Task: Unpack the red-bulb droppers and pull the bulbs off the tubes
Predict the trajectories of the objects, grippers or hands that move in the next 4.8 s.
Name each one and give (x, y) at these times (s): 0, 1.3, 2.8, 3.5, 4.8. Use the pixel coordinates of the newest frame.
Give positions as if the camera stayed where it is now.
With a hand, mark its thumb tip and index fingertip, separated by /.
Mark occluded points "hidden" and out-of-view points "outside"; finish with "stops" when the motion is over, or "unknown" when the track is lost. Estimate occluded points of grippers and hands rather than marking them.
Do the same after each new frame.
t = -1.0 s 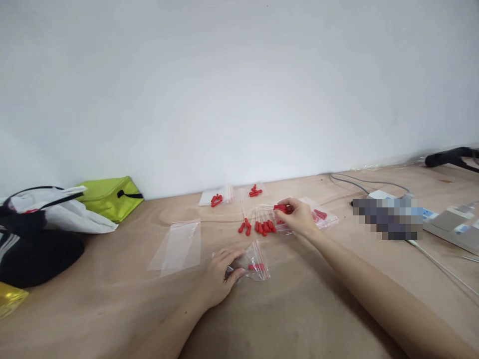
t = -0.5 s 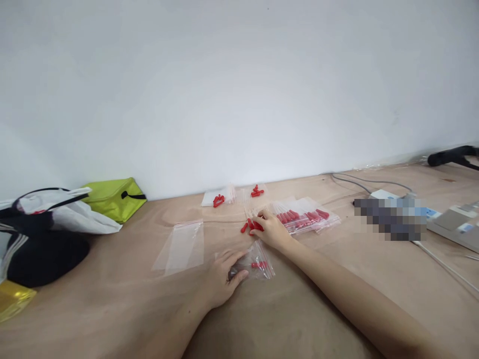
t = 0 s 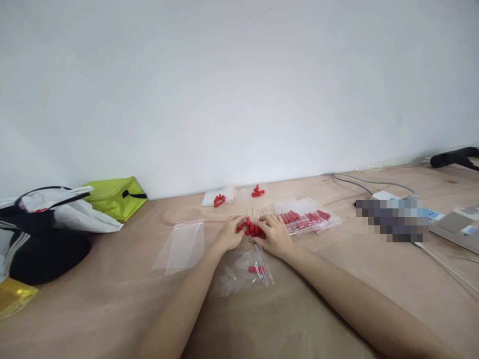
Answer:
clear zip bag: (244, 271) (242, 274) (245, 275) (188, 249) (179, 257)
clear zip bag: hidden hidden hidden (301, 216) (251, 279)
bunch of red-bulb droppers: (254, 269) (251, 275) (267, 222) (272, 225) (272, 225)
left hand: (242, 230)/(249, 217) (240, 230)/(240, 228) (236, 257)/(237, 254) (178, 242)/(179, 240) (258, 299)/(262, 266)
right hand: (252, 239)/(253, 225) (260, 284)/(259, 270) (257, 222)/(257, 224) (297, 210)/(306, 206) (257, 253)/(262, 249)

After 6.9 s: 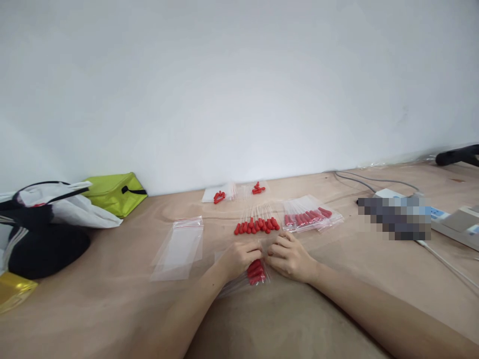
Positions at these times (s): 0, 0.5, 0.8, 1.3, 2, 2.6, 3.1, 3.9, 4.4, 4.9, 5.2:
clear zip bag: (245, 273) (246, 275) (248, 270) (247, 264) (247, 262) (245, 262) (246, 263) stops
bunch of red-bulb droppers: hidden hidden hidden hidden (258, 257) (270, 248) (301, 210) (281, 221) stops
bunch of red-bulb droppers: hidden hidden hidden hidden hidden (253, 260) (253, 260) (253, 260) (253, 260) (262, 261) (289, 232)
left hand: (260, 255)/(259, 263) (259, 253)/(258, 262) (244, 266)/(250, 251) (244, 277)/(248, 254) (243, 276)/(247, 255) (241, 276)/(245, 256) (240, 277)/(244, 257) (242, 277)/(248, 262) (243, 279)/(248, 261) (243, 276)/(249, 261) (244, 284)/(252, 265)
right hand: (268, 259)/(269, 264) (268, 260)/(271, 266) (277, 264)/(267, 262) (268, 271)/(256, 250) (258, 264)/(264, 259) (272, 254)/(276, 248) (303, 209)/(307, 208) (280, 225)/(281, 224) (262, 262)/(267, 260) (265, 266)/(269, 260) (292, 233)/(292, 226)

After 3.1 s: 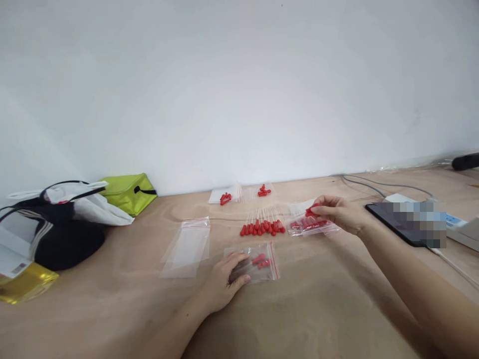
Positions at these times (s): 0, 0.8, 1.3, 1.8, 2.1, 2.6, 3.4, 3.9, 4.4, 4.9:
clear zip bag: (251, 263) (252, 263) (252, 263) (253, 264) (254, 264) (252, 268) (192, 246) (186, 248) stops
clear zip bag: hidden hidden hidden hidden hidden hidden (315, 215) (314, 218) (261, 279) (254, 271)
bunch of red-bulb droppers: (308, 212) (287, 223) (286, 223) (286, 223) (286, 223) hidden hidden hidden hidden hidden
bunch of red-bulb droppers: (258, 261) (258, 261) (258, 261) (267, 262) (294, 234) (280, 212) (275, 222) hidden hidden hidden
left hand: (246, 277)/(250, 257) (248, 278)/(253, 263) (248, 279)/(253, 261) (248, 276)/(254, 262) (250, 284)/(257, 265) (236, 254)/(237, 249) (180, 248)/(175, 248) (209, 256)/(207, 241) (203, 253)/(206, 242) (263, 289)/(265, 257)
right hand: (310, 211)/(313, 211) (286, 227)/(287, 226) (268, 263)/(273, 261) (270, 268)/(275, 261) (298, 236)/(297, 229) (279, 214)/(275, 213) (308, 212)/(317, 210) (316, 212)/(323, 218) (260, 261)/(260, 256) (273, 270)/(273, 251)

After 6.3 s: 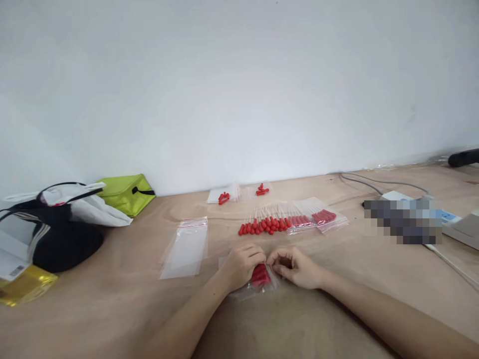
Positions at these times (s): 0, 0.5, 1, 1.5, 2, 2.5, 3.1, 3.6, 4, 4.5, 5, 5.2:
bunch of red-bulb droppers: hidden hidden hidden hidden hidden (257, 268) (261, 269) (269, 271) (277, 265) (278, 256) (291, 223) (268, 244)
left hand: (261, 259)/(265, 267) (265, 267)/(262, 270) (256, 260)/(260, 264) (242, 291)/(249, 264) (243, 285)/(252, 261) (245, 287)/(251, 264) (245, 284)/(251, 264) (245, 284)/(252, 265) (245, 284)/(250, 265) (244, 284)/(249, 264) (243, 249)/(247, 243) (263, 237)/(269, 240)
right hand: (270, 269)/(268, 268) (270, 273)/(274, 276) (273, 271)/(274, 275) (264, 267)/(258, 267) (264, 282)/(261, 263) (265, 281)/(263, 268) (267, 284)/(266, 270) (274, 286)/(273, 270) (282, 275)/(282, 266) (283, 265)/(280, 256) (290, 227)/(290, 224) (274, 256)/(265, 247)

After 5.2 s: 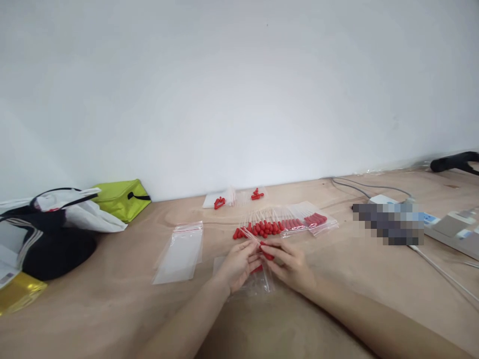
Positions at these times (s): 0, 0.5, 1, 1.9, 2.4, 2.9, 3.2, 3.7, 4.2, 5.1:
bunch of red-bulb droppers: (261, 247) (223, 231) (229, 232) (234, 232) (234, 232) (234, 232) (234, 232) (234, 232) hidden hidden
bunch of red-bulb droppers: (255, 268) (255, 268) (255, 268) (255, 268) (256, 268) (274, 263) (303, 232) (256, 263) (230, 231) (234, 232)
left hand: (258, 241)/(263, 244) (231, 222)/(232, 226) (235, 225)/(230, 230) (244, 278)/(249, 258) (249, 284)/(252, 256) (250, 291)/(257, 266) (251, 292)/(258, 272) (259, 259)/(258, 264) (243, 226)/(240, 221) (240, 221)/(237, 225)
right hand: (267, 259)/(259, 250) (272, 257)/(264, 251) (271, 259)/(265, 255) (262, 273)/(263, 266) (260, 280)/(263, 270) (276, 269)/(277, 264) (304, 230)/(303, 230) (267, 282)/(255, 280) (269, 272)/(261, 265) (268, 270)/(265, 273)

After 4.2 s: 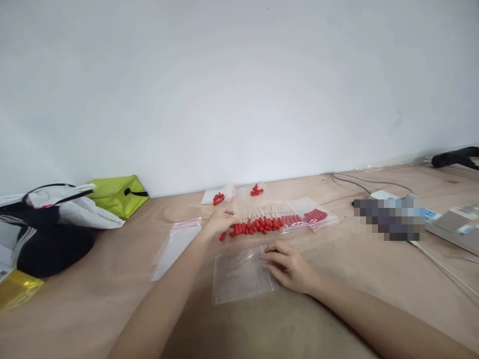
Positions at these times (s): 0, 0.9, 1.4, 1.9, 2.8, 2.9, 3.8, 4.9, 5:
clear zip bag: (243, 275) (244, 275) (249, 274) (190, 248) (170, 264) stops
clear zip bag of red-bulb droppers: (312, 214) (312, 214) (312, 214) (310, 213) hidden hidden (247, 279) (240, 293) (240, 294)
left hand: (242, 222)/(239, 217) (239, 218)/(235, 222) (247, 266)/(248, 251) (185, 238)/(181, 241) (224, 269)/(227, 250) (223, 268)/(225, 249) (241, 282)/(247, 268) (248, 259)/(254, 266) (249, 259)/(255, 267)
right hand: (267, 268)/(260, 261) (266, 267)/(264, 269) (264, 281)/(258, 274) (309, 212)/(320, 206) unknown

